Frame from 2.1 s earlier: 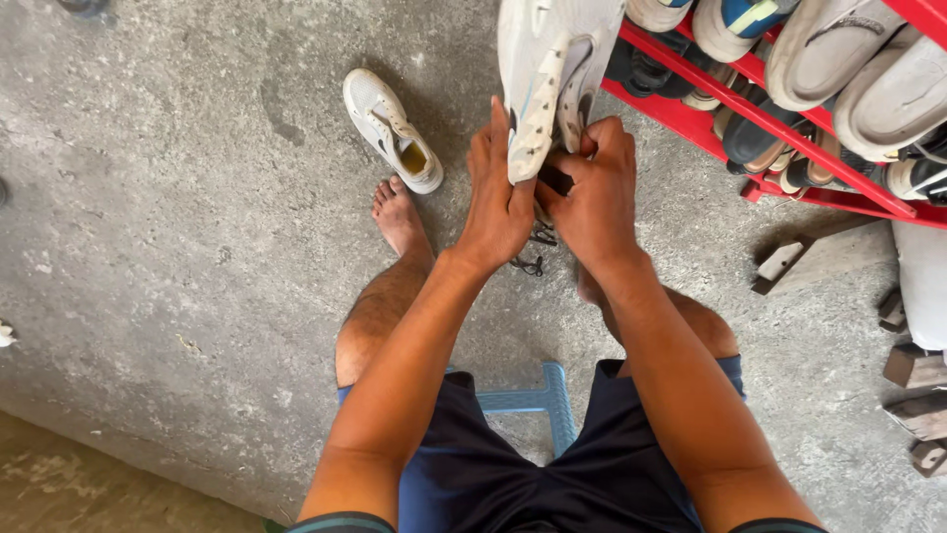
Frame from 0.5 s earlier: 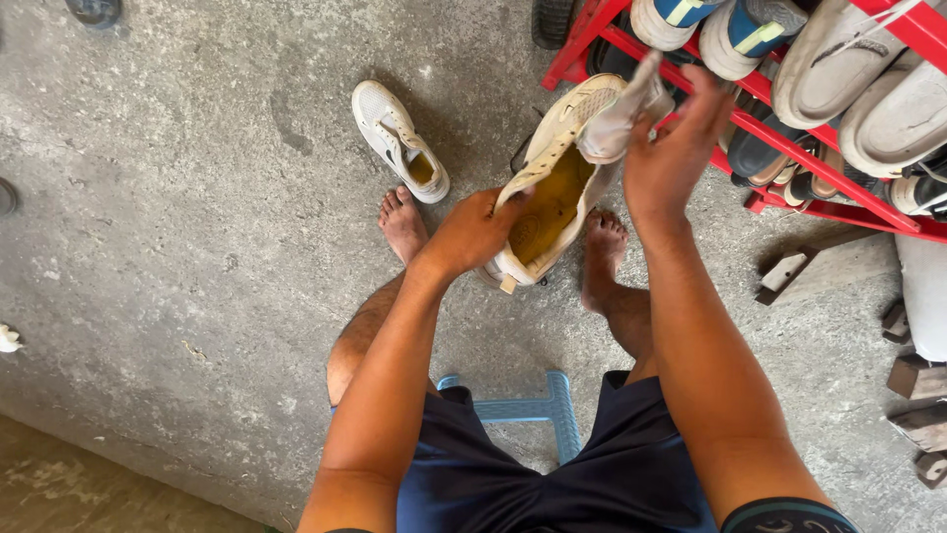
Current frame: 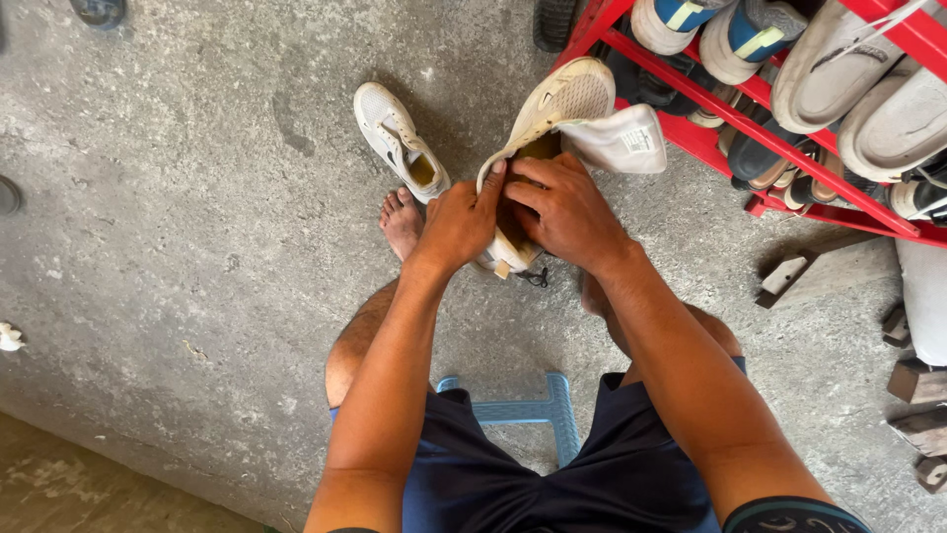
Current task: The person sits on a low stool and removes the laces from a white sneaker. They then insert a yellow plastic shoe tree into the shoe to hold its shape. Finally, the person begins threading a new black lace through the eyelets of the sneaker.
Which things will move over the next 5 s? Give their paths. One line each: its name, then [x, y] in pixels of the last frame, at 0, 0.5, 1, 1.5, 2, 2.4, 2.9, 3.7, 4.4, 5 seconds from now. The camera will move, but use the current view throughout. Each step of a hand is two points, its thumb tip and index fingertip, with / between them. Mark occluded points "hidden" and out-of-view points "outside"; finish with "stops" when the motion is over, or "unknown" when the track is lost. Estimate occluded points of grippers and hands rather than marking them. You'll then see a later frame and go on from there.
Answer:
white sneaker with black swoosh: [545, 141] [552, 148] [467, 128] [476, 114] [478, 109] [439, 100] [442, 94] [417, 105] [491, 107] [532, 141]
yellow insole: [536, 151] [572, 164] [609, 177] [602, 152] [585, 148] [654, 98] [503, 136] [527, 206] [543, 211] [545, 223]
left hand: [499, 167]/[499, 214] [514, 181]/[500, 168] [461, 184]/[423, 147] [450, 189]/[404, 116] [460, 187]/[403, 121] [442, 159]/[395, 139] [456, 150]/[430, 148] [451, 158]/[406, 158] [500, 182]/[449, 151] [525, 201]/[491, 169]
right hand: [513, 212]/[503, 190] [519, 220]/[512, 208] [704, 129]/[650, 145] [614, 158]/[626, 151] [617, 147]/[615, 138] [710, 105]/[735, 92] [506, 206]/[498, 170] [555, 216]/[510, 181] [526, 185]/[521, 181] [537, 167]/[538, 156]

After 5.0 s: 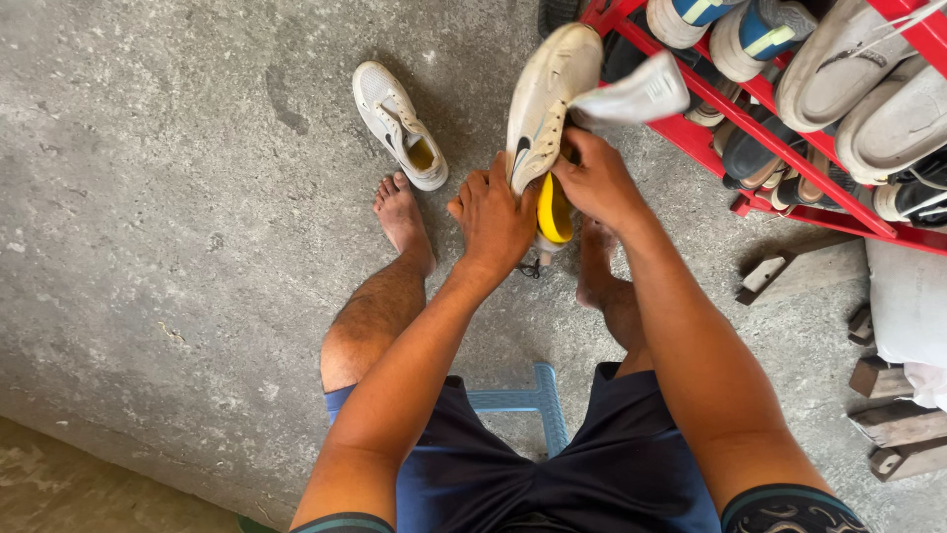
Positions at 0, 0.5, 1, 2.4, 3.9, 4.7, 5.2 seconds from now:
white sneaker with black swoosh: [545, 126] [547, 131] [544, 130] [512, 124] [488, 124] hidden hidden
white sneaker with black swoosh: [400, 126] [400, 126] [400, 126] [400, 126] [285, 119] [478, 67] [577, 80]
yellow insole: [553, 210] [549, 211] hidden [520, 155] hidden hidden hidden
yellow insole: [420, 154] [420, 154] [420, 154] [420, 154] [397, 148] [520, 145] hidden
left hand: [535, 186]/[500, 153] [537, 184]/[509, 164] [536, 184]/[501, 162] [504, 166]/[469, 153] [515, 153]/[486, 133] [502, 134]/[452, 91] [543, 160]/[509, 106]
right hand: [548, 152]/[549, 141] [552, 154]/[554, 139] [544, 192]/[536, 176] [501, 246]/[518, 219] [466, 186]/[474, 173] [533, 184]/[540, 188] [562, 167]/[571, 152]

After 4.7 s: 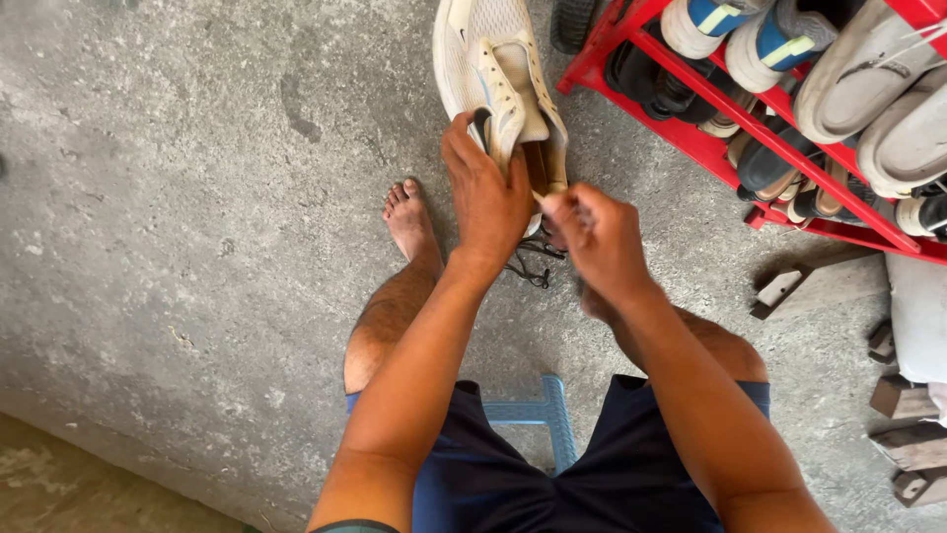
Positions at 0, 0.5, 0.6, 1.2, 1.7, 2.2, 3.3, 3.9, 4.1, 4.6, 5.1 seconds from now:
white sneaker with black swoosh: [500, 92] [560, 104] [557, 101] [572, 106] [578, 99] [562, 98] [432, 86] [407, 85] [432, 89] [451, 93] [474, 101]
yellow insole: [534, 166] hidden hidden hidden [581, 196] [583, 185] [565, 183] [557, 206] [557, 209] [555, 207] [563, 228]
left hand: [516, 154]/[467, 113] [556, 181]/[524, 128] [555, 180]/[522, 126] [570, 188]/[539, 135] [555, 185]/[532, 118] [561, 163]/[520, 115] [468, 151]/[411, 108] [453, 137]/[384, 111] [470, 144]/[405, 109] [485, 146]/[426, 109] [505, 154]/[451, 116]
right hand: [546, 204]/[553, 208] [575, 187]/[584, 173] [576, 183]/[584, 171] [587, 171]/[591, 159] [609, 160]/[588, 156] [616, 148]/[602, 142] [613, 178]/[614, 178] [594, 204]/[588, 210] [584, 201]/[581, 209] [571, 186]/[578, 175] [536, 232]/[540, 203]

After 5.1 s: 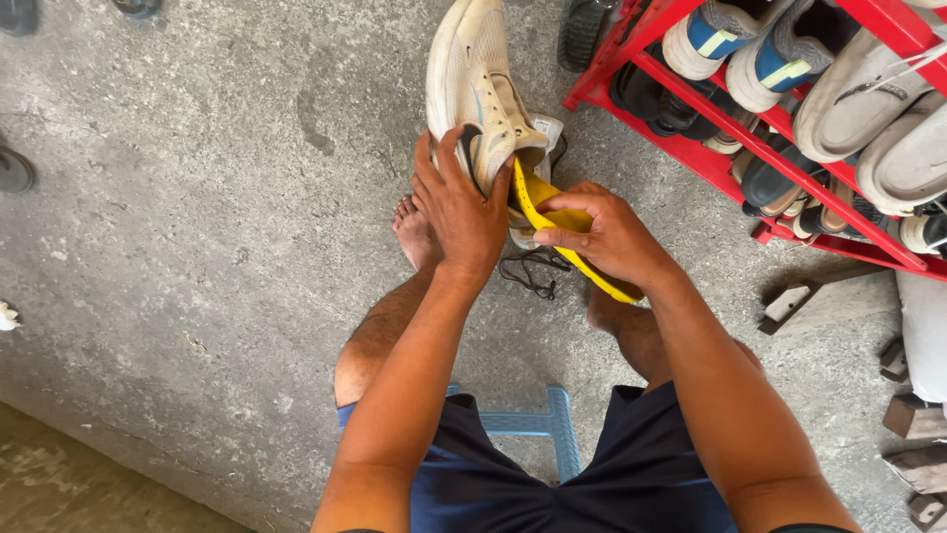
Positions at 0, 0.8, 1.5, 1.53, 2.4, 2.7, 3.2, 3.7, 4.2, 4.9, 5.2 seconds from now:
white sneaker with black swoosh: [478, 111] [539, 119] [540, 135] [541, 135] [520, 135] [530, 144] [542, 153] [549, 152] [543, 144] [560, 147] [545, 134]
yellow insole: [565, 237] [574, 243] [586, 240] [587, 240] [557, 207] [562, 216] [562, 236] [552, 236] [540, 222] [543, 195] [544, 182]
left hand: [508, 164]/[455, 127] [551, 194]/[518, 145] [554, 182]/[515, 147] [552, 181]/[515, 147] [532, 181]/[500, 147] [541, 185]/[509, 152] [552, 189]/[520, 164] [558, 191]/[528, 165] [542, 181]/[517, 156] [541, 190]/[529, 170] [526, 172]/[511, 154]
right hand: [538, 240]/[543, 212] [557, 181]/[545, 183] [578, 165]/[582, 152] [585, 161]/[589, 150] [549, 227]/[569, 194] [555, 210]/[566, 204] [559, 197]/[568, 201] [557, 182]/[550, 168] [542, 232]/[537, 172] [533, 206]/[547, 147] [603, 150]/[647, 119]

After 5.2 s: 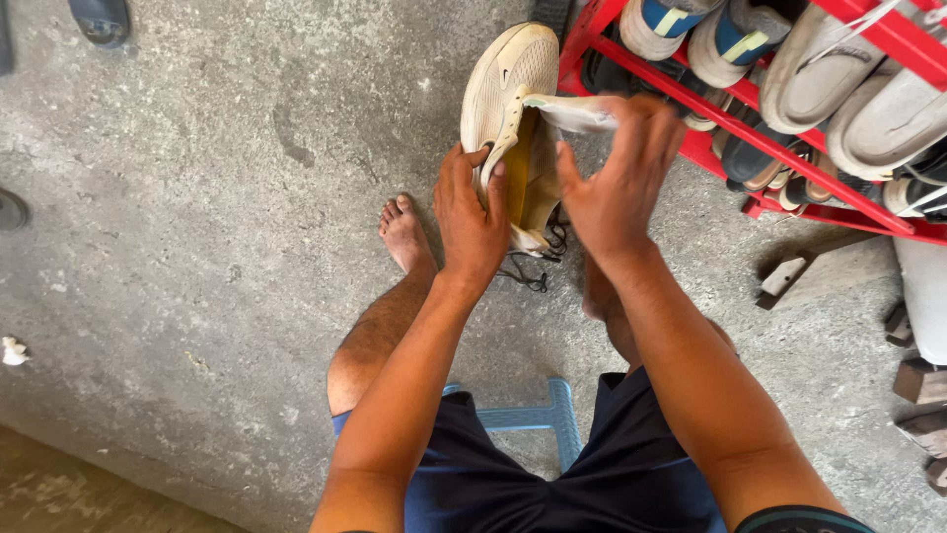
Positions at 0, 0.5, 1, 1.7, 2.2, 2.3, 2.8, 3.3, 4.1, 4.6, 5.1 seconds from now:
white sneaker with black swoosh: [511, 130] [509, 125] [505, 145] [514, 139] [479, 138] [477, 141] [449, 165] [457, 155] [573, 287] [741, 507] outside
yellow insole: [516, 178] hidden hidden hidden hidden hidden [467, 207] [463, 195] [562, 352] outside outside
black shoelace: [525, 274] [525, 274] [525, 274] [525, 274] [525, 274] [525, 274] [525, 274] [575, 272] [688, 269] [771, 379] outside
left hand: [497, 169]/[481, 152] [500, 163]/[484, 149] [496, 177]/[480, 164] [524, 189]/[493, 154] [510, 189]/[478, 144] [500, 192]/[467, 145] [471, 179]/[438, 154] [474, 188]/[451, 165] [541, 272]/[534, 244] [666, 349]/[659, 328] [718, 443]/[733, 427]
right hand: [568, 142]/[606, 108] [531, 165]/[546, 157] [504, 207]/[512, 177] [536, 152]/[564, 121] [522, 167]/[524, 131] [511, 172]/[524, 137] [542, 227]/[541, 224] [516, 322]/[528, 301] [692, 273]/[697, 260] [780, 363]/[765, 342] outside

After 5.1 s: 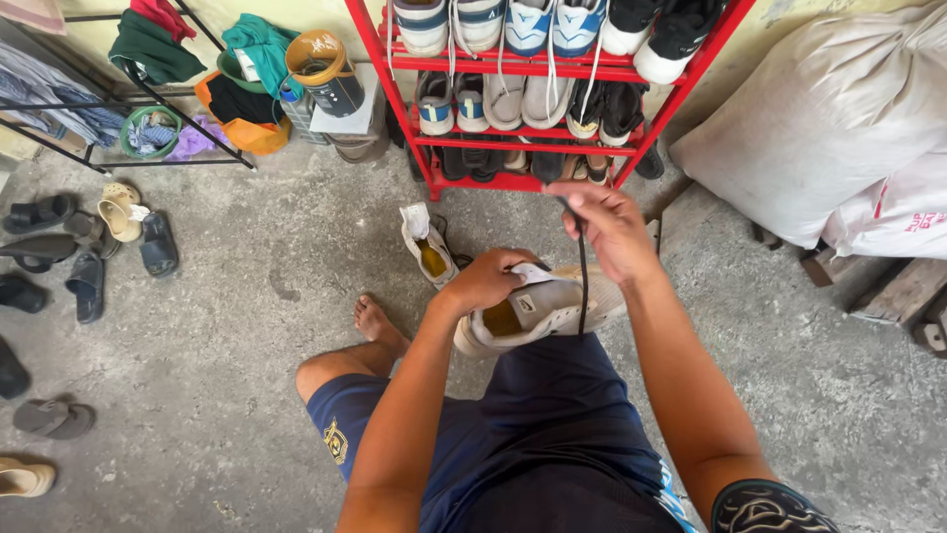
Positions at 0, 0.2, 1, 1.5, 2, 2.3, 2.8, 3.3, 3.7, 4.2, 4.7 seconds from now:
white sneaker with black swoosh: [536, 308] [554, 296] [514, 258] [514, 258] [514, 258] [514, 258] [508, 267] [533, 270] [535, 270] [536, 270] [531, 278]
yellow insole: [503, 318] [528, 307] [477, 272] [477, 272] [477, 272] [477, 272] [468, 292] [487, 286] [500, 282] [501, 279] [499, 291]
black shoelace: [582, 266] [569, 244] [518, 207] [547, 218] [556, 242] [567, 243] [614, 257] [601, 244] [590, 264] [571, 250] [561, 255]
left hand: [527, 280]/[539, 270] [543, 255]/[555, 246] [517, 181]/[522, 171] [548, 215]/[555, 209] [569, 246]/[571, 239] [580, 257]/[583, 247] [565, 269]/[571, 241] [552, 275]/[549, 261] [557, 262]/[558, 261] [556, 256]/[555, 258] [552, 263]/[550, 265]
right hand: [576, 199]/[556, 191] [562, 223]/[547, 218] [560, 205]/[547, 214] [571, 164]/[559, 166] [657, 183]/[645, 159] [672, 193]/[675, 180] [683, 209]/[685, 200] [582, 244]/[583, 232] [573, 270]/[579, 266] [569, 260]/[576, 264] [565, 267]/[573, 271]

